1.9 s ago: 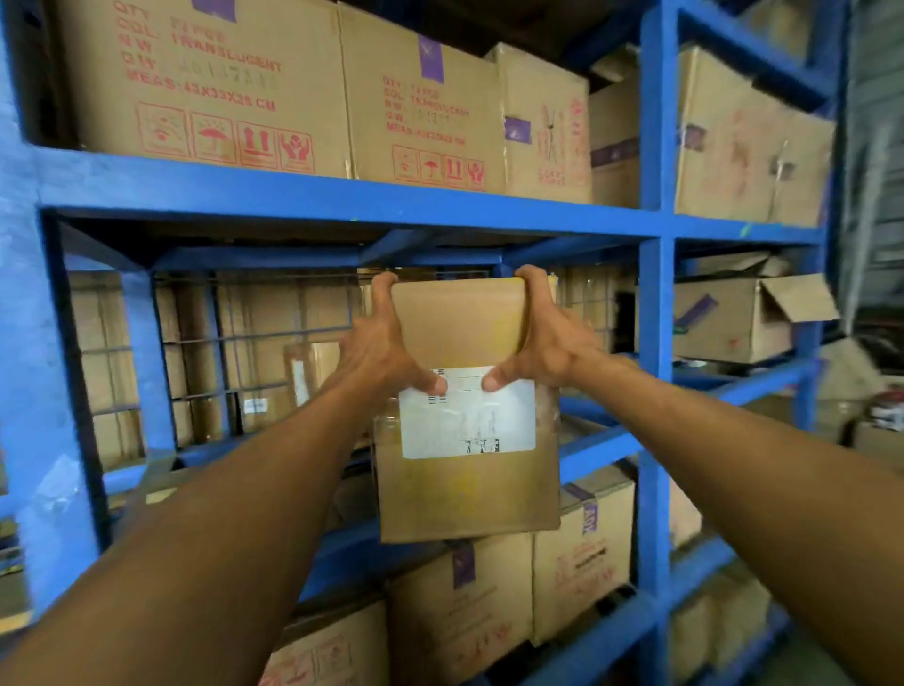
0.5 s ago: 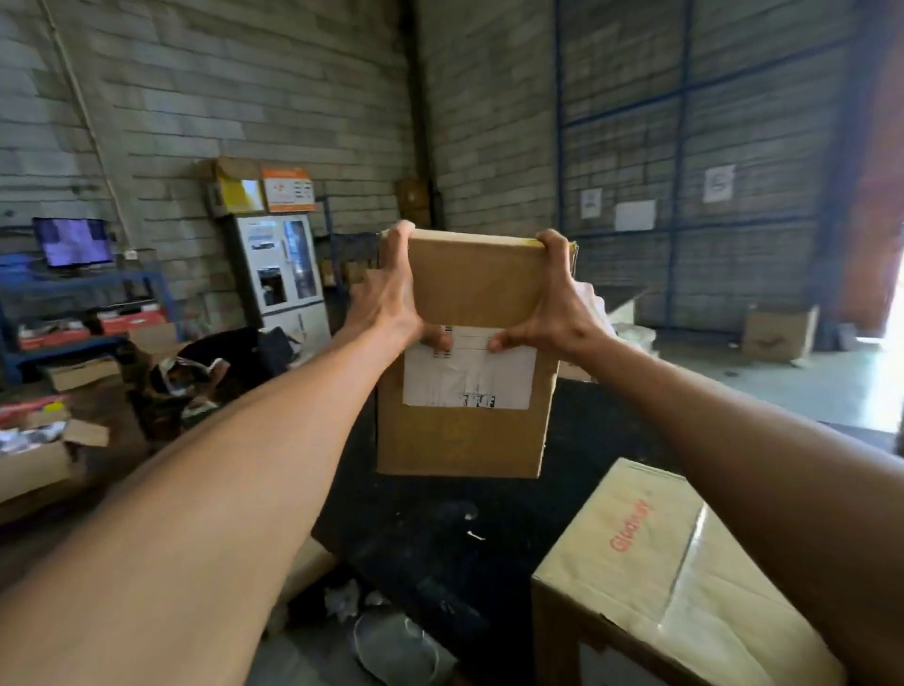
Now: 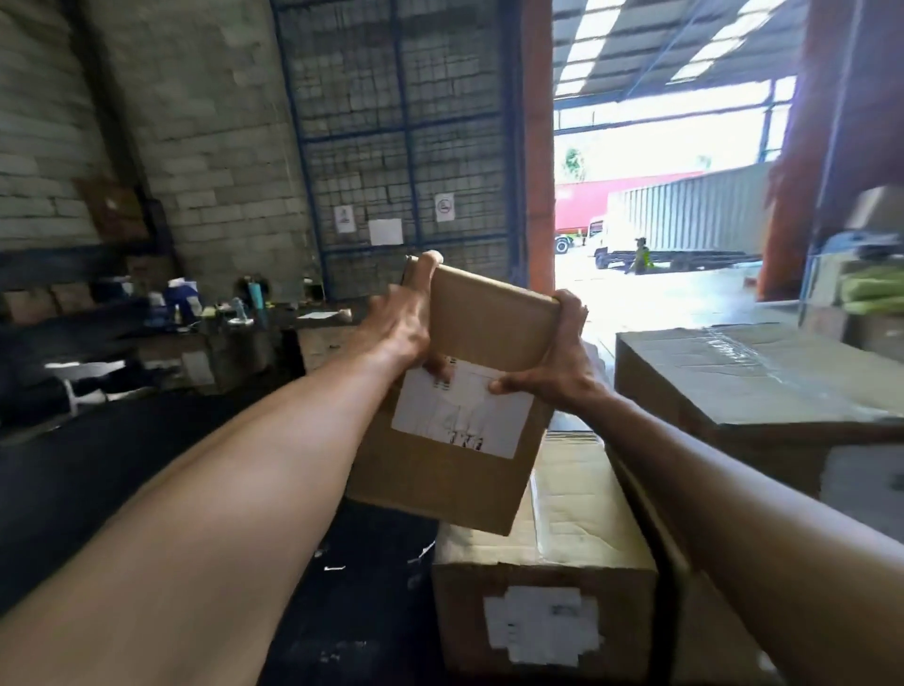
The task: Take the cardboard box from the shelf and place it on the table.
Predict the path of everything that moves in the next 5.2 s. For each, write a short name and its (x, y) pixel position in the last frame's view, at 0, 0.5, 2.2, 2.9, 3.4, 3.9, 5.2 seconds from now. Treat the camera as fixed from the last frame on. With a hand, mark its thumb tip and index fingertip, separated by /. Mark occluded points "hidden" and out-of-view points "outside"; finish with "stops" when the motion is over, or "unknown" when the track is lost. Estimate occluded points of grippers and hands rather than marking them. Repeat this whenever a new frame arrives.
large cardboard box with white label: (455, 396) (457, 450) (523, 461) (520, 469) (520, 469) hidden hidden
left hand: (438, 359)/(436, 261) (457, 405)/(445, 285) (463, 439)/(443, 418) (452, 387)/(446, 348) (248, 321)/(233, 315) outside unknown
right hand: (484, 379)/(548, 301) (517, 427)/(569, 347) (594, 489)/(635, 423) (571, 407)/(593, 366) (350, 324)/(381, 318) (36, 398)/(76, 381) unknown

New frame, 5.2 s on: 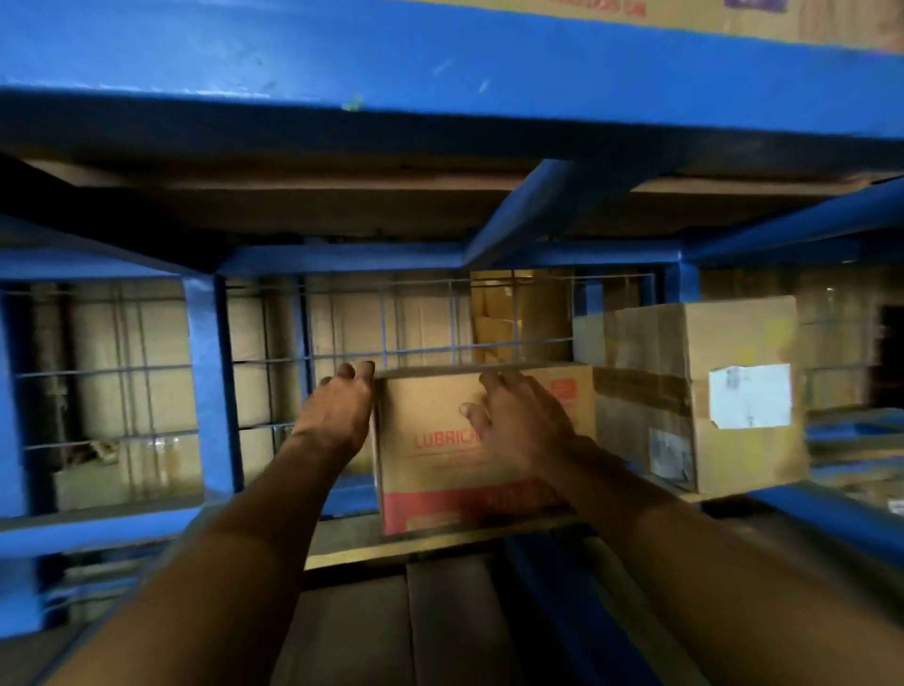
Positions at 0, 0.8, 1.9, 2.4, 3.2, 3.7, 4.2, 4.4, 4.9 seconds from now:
red-printed Glodway cardboard box: (473, 450) (469, 440) (531, 461) (522, 456) (543, 471) (640, 674) hidden hidden hidden
left hand: (354, 407)/(367, 361) (350, 406)/(382, 363) (520, 434)/(468, 382) (503, 477)/(461, 390) (519, 495)/(462, 384) (608, 608)/(526, 380) unknown
right hand: (464, 402)/(481, 378) (367, 417)/(396, 369) (575, 458)/(606, 380) (542, 452)/(598, 368) (583, 471)/(669, 391) (757, 619)/outside unknown

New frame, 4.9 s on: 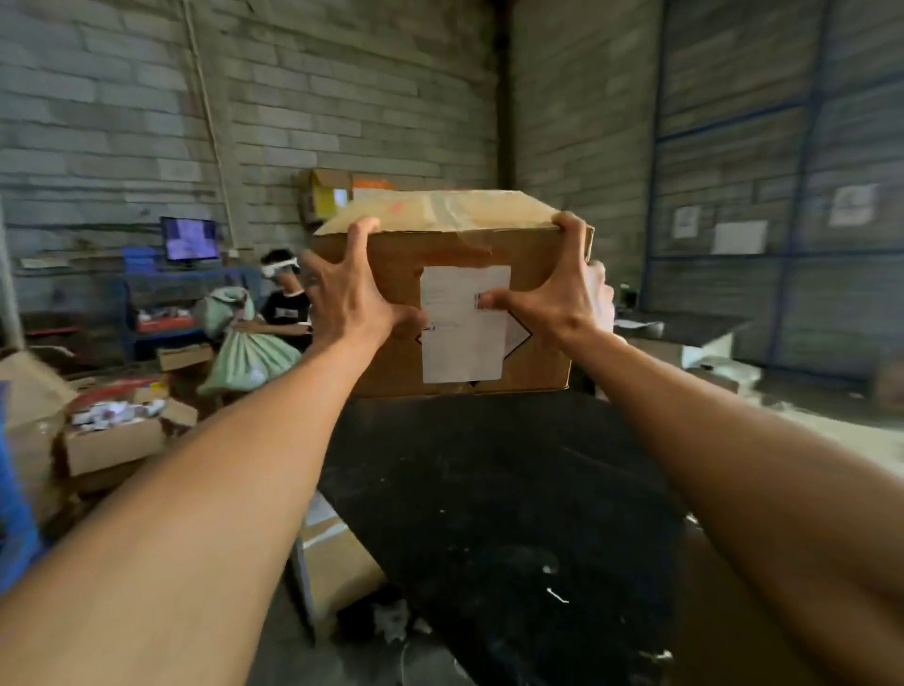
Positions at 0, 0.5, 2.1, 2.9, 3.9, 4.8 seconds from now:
red-printed Glodway cardboard box: (452, 300) (522, 384) (559, 547) (566, 574) stops
left hand: (433, 313)/(373, 221) (508, 401)/(476, 313) (503, 576)/(504, 514) (281, 401)/(274, 390) unknown
right hand: (478, 289)/(555, 219) (542, 391)/(645, 342) (576, 627)/(640, 597) (359, 416)/(391, 414) unknown

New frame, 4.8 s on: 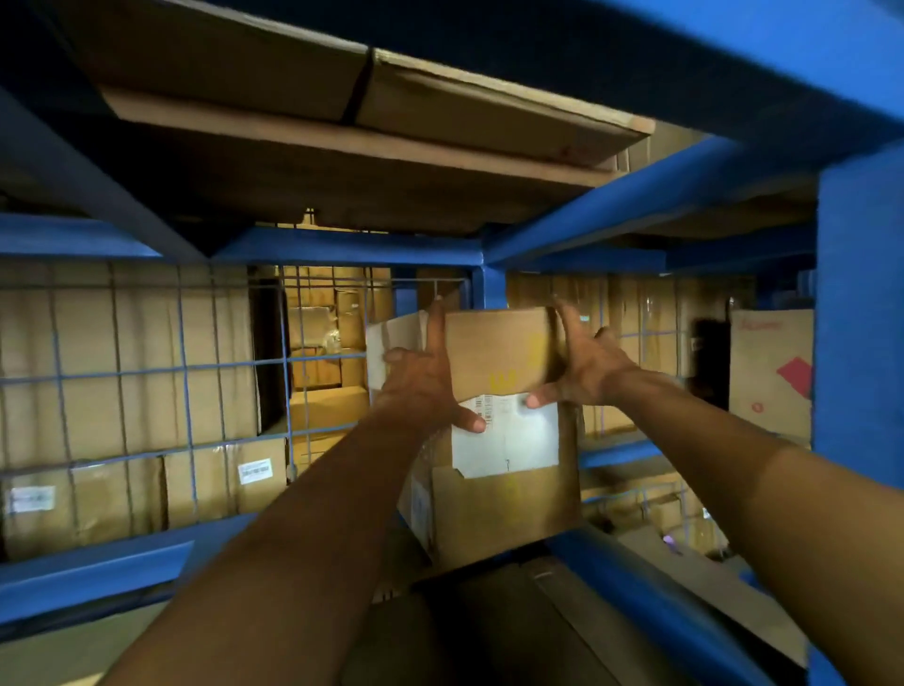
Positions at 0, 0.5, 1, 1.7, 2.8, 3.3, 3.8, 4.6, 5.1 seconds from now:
cardboard box with yellow markings: (487, 431) (494, 433) (424, 489) hidden hidden hidden hidden hidden hidden
left hand: (486, 432)/(435, 297) (476, 437)/(432, 310) (403, 480)/(341, 307) unknown
right hand: (524, 411)/(554, 298) (509, 419)/(535, 310) (457, 461)/(506, 306) unknown

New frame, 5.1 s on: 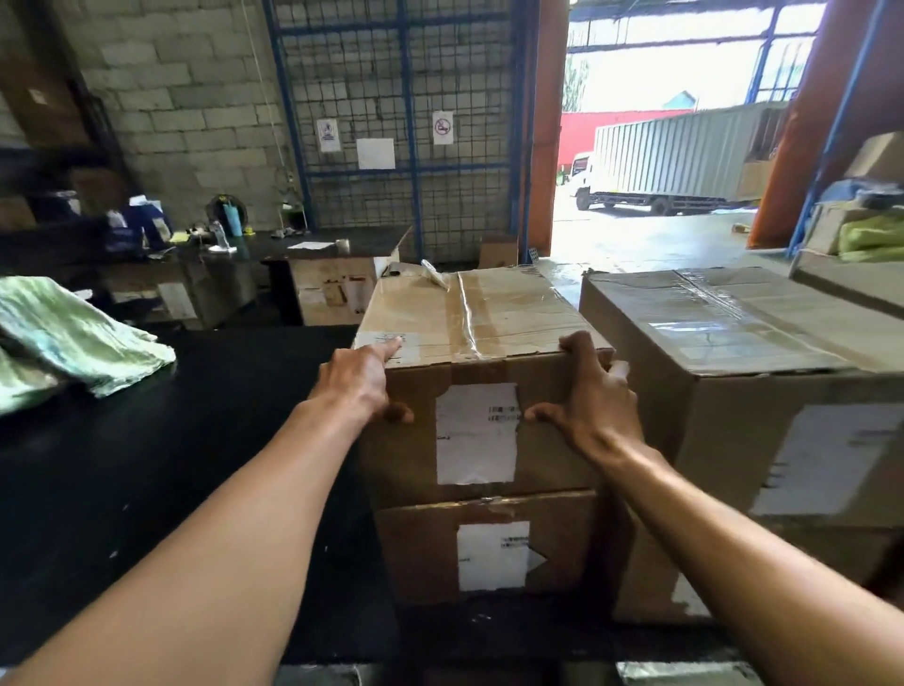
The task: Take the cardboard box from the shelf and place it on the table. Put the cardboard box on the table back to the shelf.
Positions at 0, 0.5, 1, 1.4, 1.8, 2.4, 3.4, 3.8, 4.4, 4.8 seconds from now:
cardboard box with yellow markings: (480, 389) (616, 379) stops
red-printed Glodway cardboard box: (855, 283) (855, 283) (855, 283) outside outside outside outside (225, 28) hidden hidden
left hand: (413, 419)/(395, 337) (539, 351)/(525, 286) outside outside outside outside unknown
right hand: (527, 407)/(559, 351) (671, 317)/(682, 260) outside outside outside outside outside outside unknown

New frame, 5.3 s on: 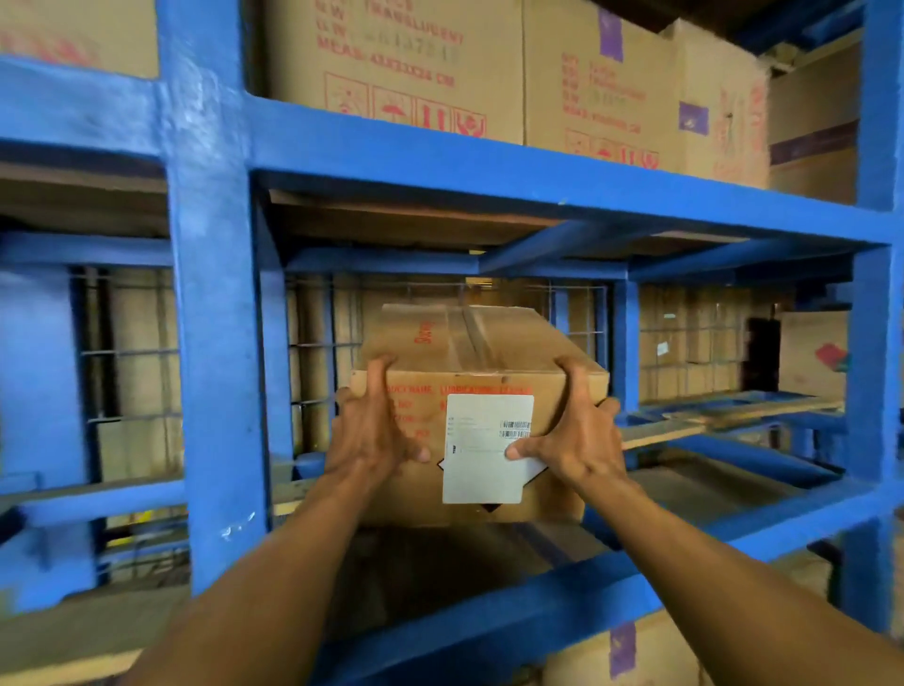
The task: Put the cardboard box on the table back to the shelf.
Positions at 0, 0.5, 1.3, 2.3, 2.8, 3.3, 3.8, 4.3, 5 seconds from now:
red-printed Glodway cardboard box: (477, 417) (444, 429) (409, 395) (411, 405) (403, 417) hidden hidden hidden hidden
left hand: (425, 452)/(390, 357) (374, 463)/(333, 377) (372, 385)/(336, 370) (385, 407)/(354, 376) (591, 379)/(573, 377) outside unknown
right hand: (502, 456)/(556, 366) (442, 454)/(475, 369) (411, 385)/(431, 350) (441, 414)/(447, 369) (669, 380)/(684, 377) outside unknown

